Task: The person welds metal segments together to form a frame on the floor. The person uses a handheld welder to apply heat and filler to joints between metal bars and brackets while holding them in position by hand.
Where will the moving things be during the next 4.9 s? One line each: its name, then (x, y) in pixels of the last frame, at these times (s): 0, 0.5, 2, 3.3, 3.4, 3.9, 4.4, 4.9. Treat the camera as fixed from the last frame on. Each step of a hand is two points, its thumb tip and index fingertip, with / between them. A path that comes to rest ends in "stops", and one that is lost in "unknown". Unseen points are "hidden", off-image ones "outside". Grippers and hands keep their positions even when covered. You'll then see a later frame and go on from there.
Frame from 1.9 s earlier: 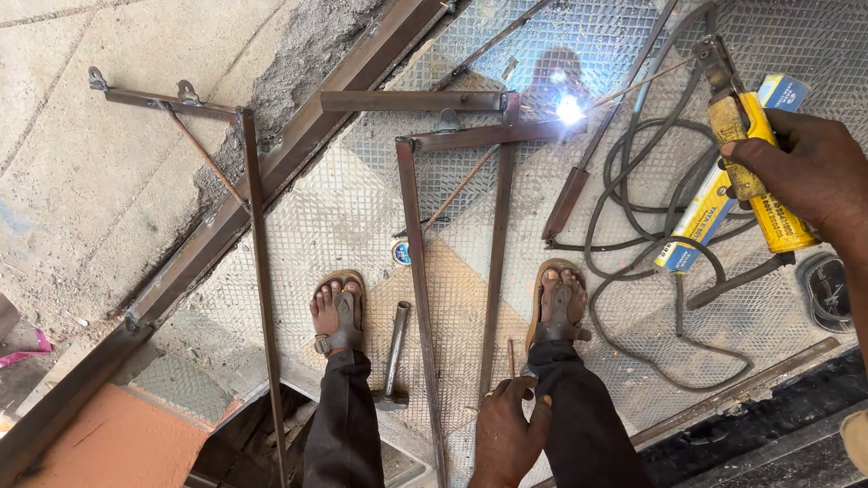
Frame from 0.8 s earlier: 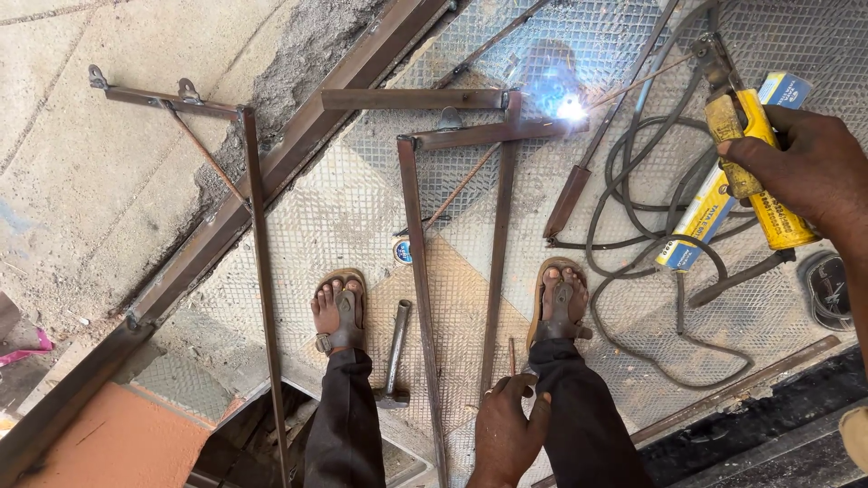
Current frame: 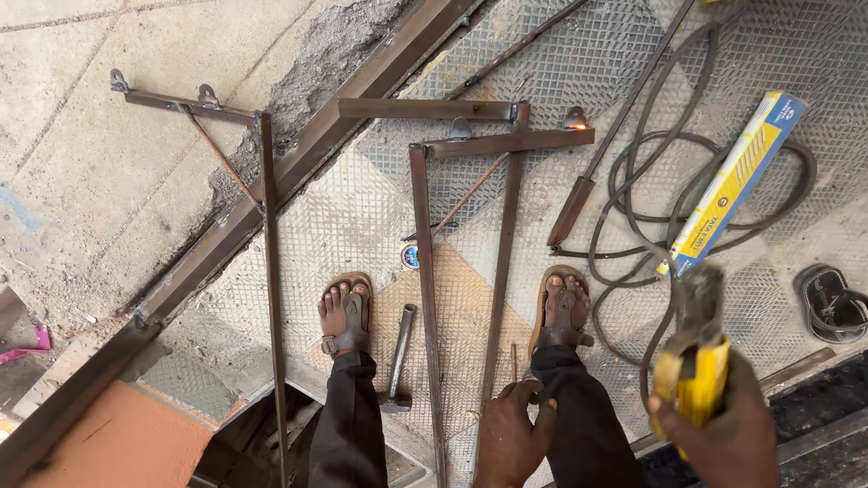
yellow welding electrode holder: (694, 363) (593, 384) (549, 378) stops
left hand: (549, 402)/(535, 387) (540, 406)/(530, 394) (519, 423)/(513, 407) stops
right hand: (659, 398)/(703, 345) (554, 406)/(608, 377) (517, 408)/(564, 369) stops

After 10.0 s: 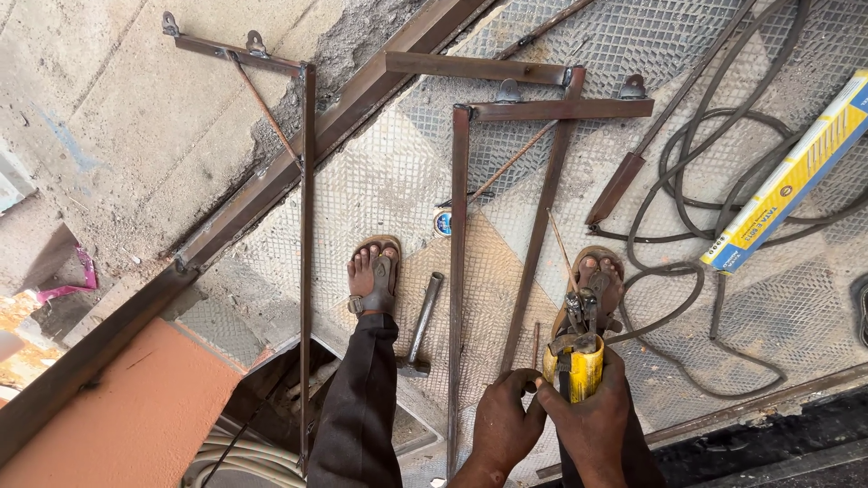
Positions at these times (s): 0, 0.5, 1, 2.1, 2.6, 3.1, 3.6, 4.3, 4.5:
yellow welding electrode holder: (575, 358) (578, 357) (579, 357) (656, 359) (671, 361) (705, 377) (668, 383) (622, 372) (622, 367)
clear plastic bag of hardware: hidden hidden hidden (553, 362) (553, 362) (554, 376) (462, 362) (385, 234) (390, 217)
left hand: (545, 396)/(536, 379) (546, 394)/(537, 379) (546, 393)/(537, 379) (468, 348)/(463, 339) (546, 386)/(536, 386) (567, 406)/(557, 413) (467, 392)/(460, 403) (349, 278)/(371, 280) (399, 264)/(396, 249)
right hand: (543, 384)/(594, 347) (545, 384)/(593, 348) (544, 384)/(593, 346) (609, 372)/(662, 343) (624, 382)/(671, 357) (653, 393)/(702, 362) (624, 399)/(670, 366) (583, 389)/(630, 356) (580, 387)/(628, 354)

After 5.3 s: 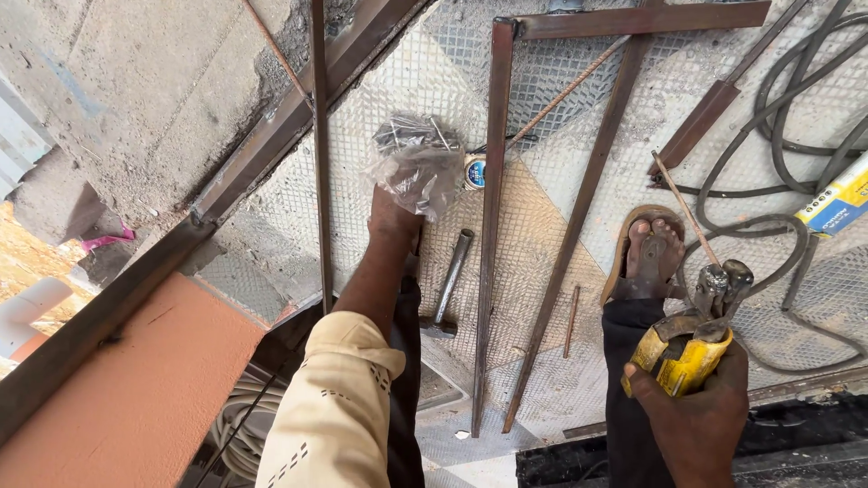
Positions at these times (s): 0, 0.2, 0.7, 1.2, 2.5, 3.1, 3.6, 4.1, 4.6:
yellow welding electrode holder: (686, 348) (685, 350) (696, 345) (694, 341) (722, 338) (720, 343) (742, 334) (747, 336) (733, 333)
small metal bracket tab: hidden hidden hidden (387, 221) (529, 183) (665, 309) (636, 231) (554, 77) (558, 64)
left hand: (423, 187)/(426, 162) (427, 186)/(426, 166) (424, 186)/(418, 162) (392, 224)/(385, 221) (528, 186)/(517, 193) (670, 330)/(658, 315) (635, 247)/(618, 241) (553, 90)/(546, 82) (552, 75)/(544, 66)
right hand: (633, 369)/(695, 334) (634, 370)/(693, 334) (640, 365)/(703, 327) (642, 365)/(697, 328) (667, 358)/(720, 324) (693, 369)/(698, 319) (694, 363)/(720, 316) (693, 367)/(732, 318) (682, 370)/(725, 312)

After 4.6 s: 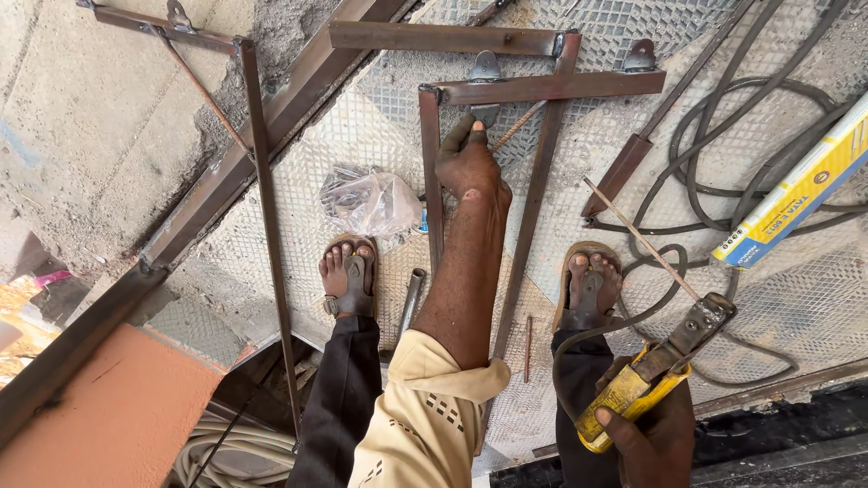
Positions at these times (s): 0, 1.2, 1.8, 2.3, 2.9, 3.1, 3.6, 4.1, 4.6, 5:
yellow welding electrode holder: (648, 375) (580, 261) (569, 257) (571, 255) (569, 255) (568, 254) (568, 255) (568, 252) (590, 251) (577, 256)
right hand: (604, 414)/(643, 354) (547, 294)/(582, 243) (538, 294)/(574, 241) (538, 294)/(573, 242) (536, 294)/(573, 242) (535, 292)/(573, 241) (536, 292)/(571, 241) (535, 289)/(572, 239) (547, 283)/(588, 234) (541, 287)/(573, 242)

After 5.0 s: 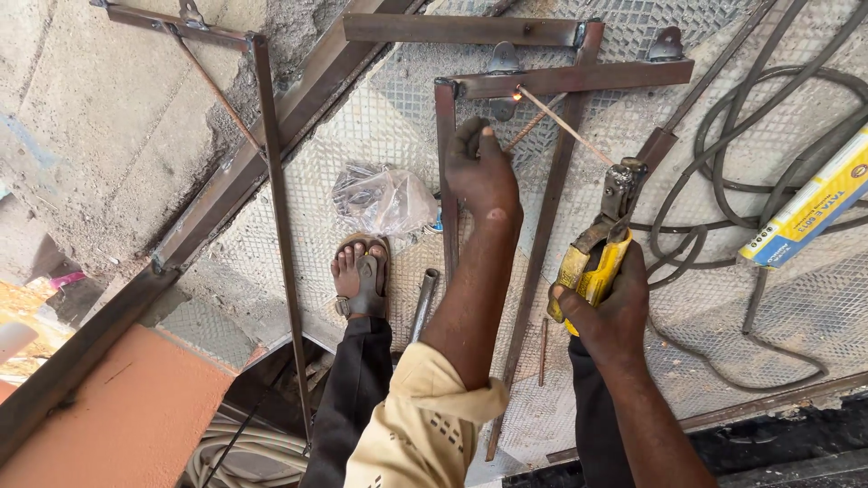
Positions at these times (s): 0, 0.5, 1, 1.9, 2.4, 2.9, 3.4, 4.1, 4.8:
yellow welding electrode holder: (598, 258) (588, 246) (584, 243) (586, 240) (585, 238) (584, 237) (588, 235) (589, 235) (647, 267)
left hand: (486, 135)/(482, 125) (539, 404)/(530, 386) (562, 395)/(552, 374) (565, 394)/(555, 374) (564, 392)/(555, 375) (566, 393)/(556, 376) (566, 393)/(556, 377) (567, 394)/(556, 378) (512, 346)/(504, 329)
right hand: (561, 290)/(594, 243) (551, 270)/(591, 226) (546, 268)/(583, 226) (547, 264)/(585, 222) (546, 261)/(586, 217) (545, 259)/(587, 216) (547, 258)/(587, 214) (549, 256)/(590, 213) (587, 292)/(638, 257)

